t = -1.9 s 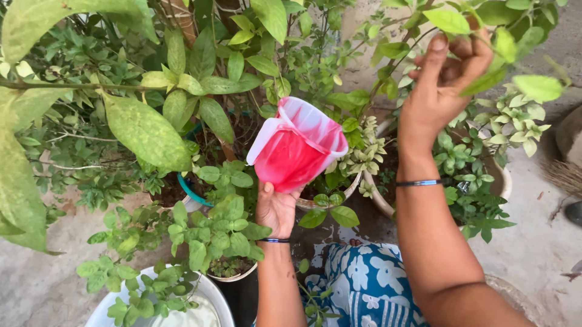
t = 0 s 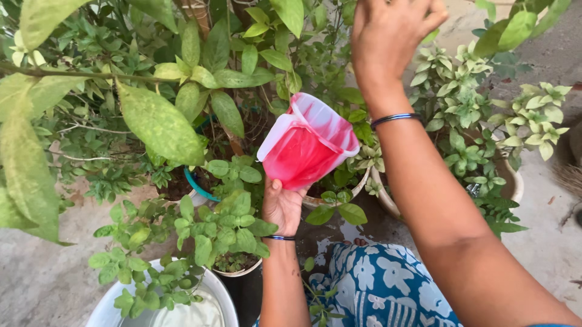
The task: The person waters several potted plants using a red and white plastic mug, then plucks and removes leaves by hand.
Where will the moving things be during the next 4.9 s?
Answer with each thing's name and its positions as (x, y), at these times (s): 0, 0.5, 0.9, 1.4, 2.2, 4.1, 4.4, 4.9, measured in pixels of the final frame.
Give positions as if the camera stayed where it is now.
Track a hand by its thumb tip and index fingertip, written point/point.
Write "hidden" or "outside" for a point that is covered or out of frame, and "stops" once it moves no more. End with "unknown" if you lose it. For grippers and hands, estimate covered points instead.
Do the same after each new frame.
red and white plastic mug: (308, 143) (310, 143) (307, 141) (299, 140) (292, 138) (295, 140) (301, 142) (304, 143)
left hand: (278, 182)/(278, 151) (279, 183)/(280, 152) (277, 183)/(277, 151) (268, 185)/(274, 152) (262, 185)/(270, 153) (266, 186)/(272, 155) (271, 186)/(277, 156) (275, 185)/(280, 156)
right hand: outside (368, 24)/(360, 11) (373, 41)/(380, 14) (366, 28)/(369, 12) (364, 74)/(353, 40) (318, 21)/(318, 15) (329, 28)/(333, 20) (369, 123)/(375, 109)

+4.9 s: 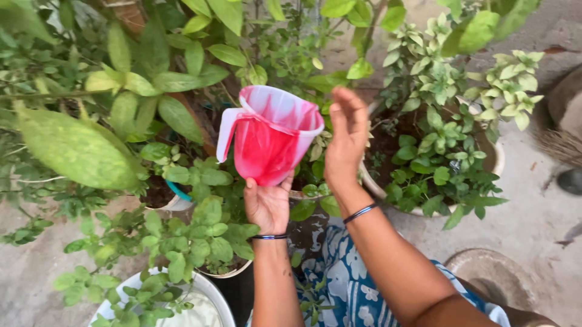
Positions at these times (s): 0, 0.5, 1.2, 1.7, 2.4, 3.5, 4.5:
left hand: (248, 182)/(253, 150) (255, 187)/(241, 156) (249, 181)/(241, 163) (252, 178)/(246, 163) (269, 182)/(259, 159) (270, 186)/(254, 161) (274, 185)/(255, 158)
right hand: (336, 106)/(341, 90) (318, 130)/(307, 117) (324, 125)/(317, 114) (346, 115)/(326, 100) (334, 115)/(324, 105) (329, 123)/(319, 113) (330, 122)/(318, 117)

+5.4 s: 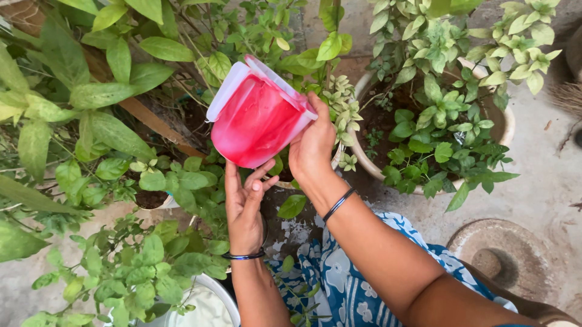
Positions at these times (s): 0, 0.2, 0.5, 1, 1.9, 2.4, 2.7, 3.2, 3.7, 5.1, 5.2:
red and white plastic mug: (259, 114) (261, 114) (258, 114) (258, 111) (258, 109) (254, 106) (253, 106) (195, 135) (223, 123) (243, 113) (242, 113)
left hand: (258, 181)/(233, 149) (260, 182)/(234, 150) (258, 181)/(232, 150) (260, 178)/(232, 148) (261, 179)/(229, 146) (258, 177)/(227, 145) (257, 178)/(224, 146) (185, 194)/(164, 171) (221, 182)/(200, 158) (237, 183)/(210, 153) (236, 183)/(210, 154)
right hand: (318, 98)/(304, 93) (319, 97)/(306, 92) (317, 97)/(304, 89) (317, 96)/(305, 89) (317, 95)/(304, 90) (314, 93)/(302, 89) (316, 94)/(302, 85) (259, 134)/(256, 119) (287, 116)/(283, 104) (304, 105)/(291, 98) (304, 106)/(290, 98)

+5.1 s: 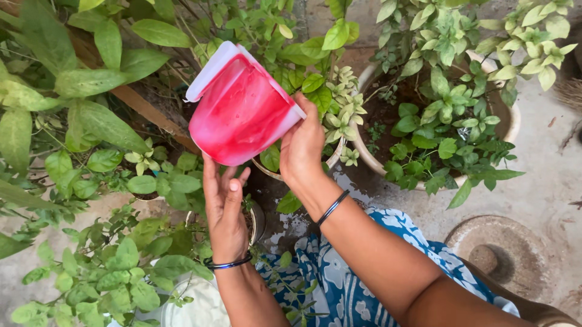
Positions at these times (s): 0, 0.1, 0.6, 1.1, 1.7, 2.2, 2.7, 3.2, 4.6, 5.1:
red and white plastic mug: (243, 106) (242, 106) (242, 103) (239, 103) (240, 102) (237, 103) (223, 124) (150, 286) (208, 325) (189, 323)
left hand: (235, 180)/(208, 148) (234, 180)/(207, 148) (234, 180)/(207, 148) (231, 183)/(204, 147) (233, 183)/(206, 147) (230, 185)/(201, 149) (223, 199)/(200, 169) (164, 323)/(139, 306) (202, 312)/(201, 312) (185, 319)/(187, 315)
right hand: (308, 100)/(294, 91) (307, 100)/(293, 92) (307, 99)/(291, 92) (306, 98)/(291, 92) (306, 98)/(291, 92) (305, 96)/(290, 87) (282, 118)/(281, 76) (189, 241)/(152, 216) (163, 281)/(142, 276) (171, 261)/(151, 247)

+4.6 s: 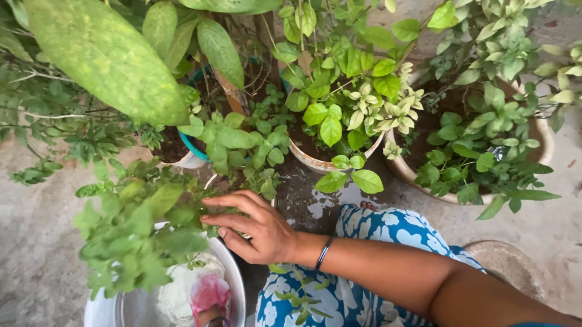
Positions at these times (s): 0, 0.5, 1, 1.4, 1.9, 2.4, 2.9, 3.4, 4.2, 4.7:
red and white plastic mug: (210, 296) (193, 290) (109, 278) (31, 279) (125, 241) (213, 124) (246, 125) (249, 120) (236, 120) (194, 146)
left hand: (208, 282)/(204, 282) (191, 285)/(190, 282) (111, 298)/(138, 284) (37, 299)/(51, 292) (92, 294)/(104, 279) (203, 156)/(201, 161) (229, 133)/(226, 138) (226, 131)/(224, 129) (217, 147)/(207, 136) (175, 165)/(178, 162)
right hand: (223, 232)/(206, 222) (246, 211)/(219, 195) (308, 112)/(302, 105) (227, 164)/(220, 144) (187, 266)/(170, 255) (257, 140)/(246, 137) (279, 112)/(268, 104) (255, 138)/(274, 94) (247, 160)/(265, 93) (215, 198)/(227, 140)

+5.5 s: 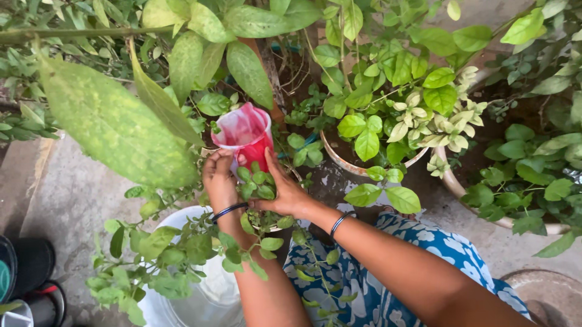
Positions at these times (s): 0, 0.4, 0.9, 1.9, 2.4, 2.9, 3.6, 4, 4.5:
red and white plastic mug: (244, 139) (245, 140) (246, 140) (248, 153) (244, 152) stops
left hand: (226, 153)/(229, 150) (227, 154)/(231, 150) (228, 156)/(229, 150) (236, 165)/(232, 160) (246, 176)/(242, 170) (219, 158)/(216, 153) (228, 155)/(226, 151) (230, 157)/(228, 153) (232, 157)/(230, 153)
right hand: (252, 208)/(270, 148) (253, 208)/(271, 148) (253, 209)/(271, 147) (260, 226)/(267, 160) (287, 259)/(288, 185) (256, 222)/(257, 163) (260, 217)/(260, 159) stops

